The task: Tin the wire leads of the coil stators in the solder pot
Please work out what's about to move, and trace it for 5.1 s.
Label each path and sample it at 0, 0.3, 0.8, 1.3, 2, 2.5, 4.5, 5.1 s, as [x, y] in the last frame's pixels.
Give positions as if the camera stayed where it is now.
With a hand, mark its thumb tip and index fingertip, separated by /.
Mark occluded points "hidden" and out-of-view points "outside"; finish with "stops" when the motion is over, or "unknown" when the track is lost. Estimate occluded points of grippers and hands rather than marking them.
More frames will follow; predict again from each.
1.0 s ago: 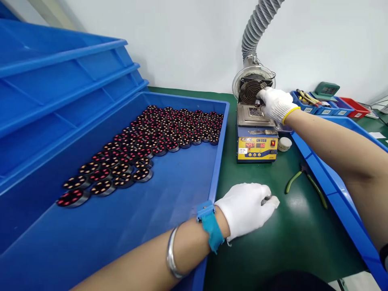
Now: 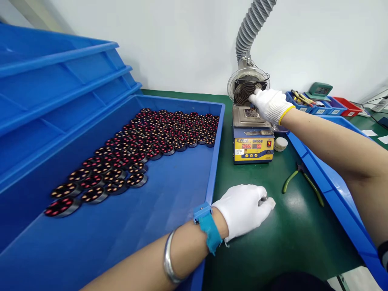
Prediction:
black coil stator with red and copper windings: [254, 103] [255, 99] [260, 102] [247, 149] [265, 99] [261, 102] hidden hidden
black coil stator with red and copper windings: hidden hidden hidden hidden hidden hidden [197, 145] [261, 171]
left hand: [274, 202]/[264, 208] [275, 203]/[264, 209] [274, 193]/[267, 194] [248, 156]/[244, 154] [256, 158]/[252, 163] [257, 160]/[253, 166] [202, 144]/[192, 146] [267, 173]/[260, 166]
right hand: [263, 107]/[254, 102] [260, 106]/[256, 99] [259, 105]/[260, 101] [243, 154]/[238, 140] [262, 104]/[261, 99] [259, 106]/[259, 102] unknown

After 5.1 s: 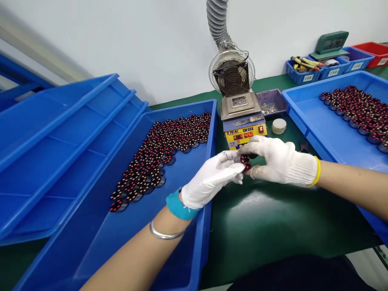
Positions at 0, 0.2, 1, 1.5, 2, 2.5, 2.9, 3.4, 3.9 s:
black coil stator with red and copper windings: [244, 162] [245, 168] [241, 162] [246, 166] [247, 164] [247, 158] [245, 157] [243, 158] [250, 118]
left hand: [243, 165]/[243, 157] [249, 174]/[246, 161] [247, 171]/[237, 153] [246, 177]/[249, 147] [250, 185]/[231, 172] [247, 171]/[235, 183] [236, 162]/[230, 173] [228, 155]/[226, 165] [250, 170]/[239, 185]
right hand: [248, 171]/[238, 155] [253, 173]/[233, 157] [247, 153]/[251, 160] [248, 166]/[243, 157] [248, 168]/[244, 157] [247, 158]/[246, 151] [247, 161]/[245, 151] [245, 163]/[246, 155] [251, 121]/[251, 115]

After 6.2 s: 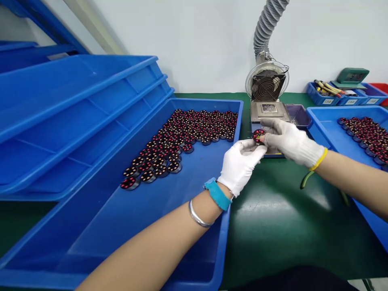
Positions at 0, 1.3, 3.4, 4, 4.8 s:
black coil stator with red and copper windings: [259, 136] [276, 92] hidden hidden hidden
black coil stator with red and copper windings: hidden hidden [198, 151] [267, 152] [269, 163]
left hand: [267, 148]/[260, 142] [273, 151]/[269, 154] [202, 159]/[201, 153] [271, 155]/[265, 135] [274, 171]/[274, 154]
right hand: [260, 136]/[260, 121] [274, 96]/[276, 93] [304, 202]/[299, 194] [272, 186]/[264, 169] [289, 166]/[282, 163]

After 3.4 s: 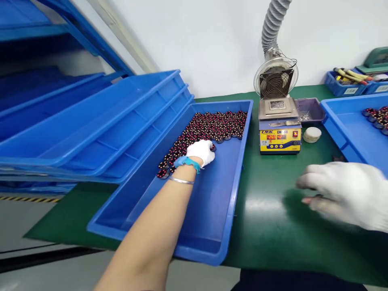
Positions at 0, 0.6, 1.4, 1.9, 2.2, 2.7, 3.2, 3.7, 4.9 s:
black coil stator with red and copper windings: [212, 148] [269, 147] [273, 159] [281, 161] [282, 161] [283, 165] [282, 158] [281, 159] [279, 95]
left hand: [215, 155]/[215, 150] [271, 150]/[267, 131] [277, 167]/[278, 150] [272, 171]/[274, 169] [273, 156]/[270, 154] [280, 155]/[269, 168] [292, 171]/[279, 177] [275, 153]/[269, 164] [289, 176]/[272, 185]
right hand: [308, 198]/[304, 190] [274, 181]/[268, 164] [294, 162]/[287, 159] [285, 165]/[280, 155] [283, 165]/[279, 157] [282, 167]/[279, 159] [284, 162]/[281, 154] [283, 162]/[281, 154] [281, 95]/[281, 89]

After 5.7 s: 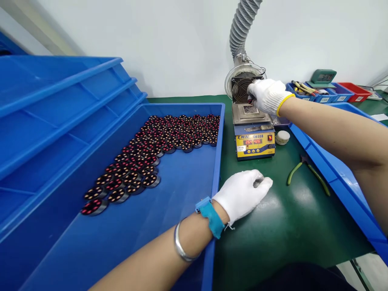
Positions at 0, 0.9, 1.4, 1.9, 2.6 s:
black coil stator with red and copper windings: [251, 96] [243, 120] [249, 141] [256, 95] [256, 94]
left hand: [272, 180]/[260, 192] [257, 155]/[249, 151] [251, 154]/[247, 151] [254, 154]/[252, 157] [256, 155]/[254, 160]
right hand: [254, 102]/[252, 96] [244, 122]/[245, 115] [248, 142]/[243, 136] [254, 100]/[254, 95] [254, 101]/[254, 96]

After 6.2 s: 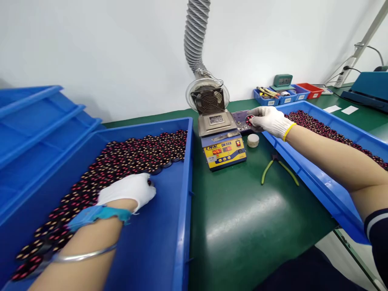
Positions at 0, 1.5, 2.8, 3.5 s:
black coil stator with red and copper windings: [250, 120] [229, 110] hidden [222, 113]
right hand: [249, 121]/[247, 115] [228, 111]/[228, 108] unknown

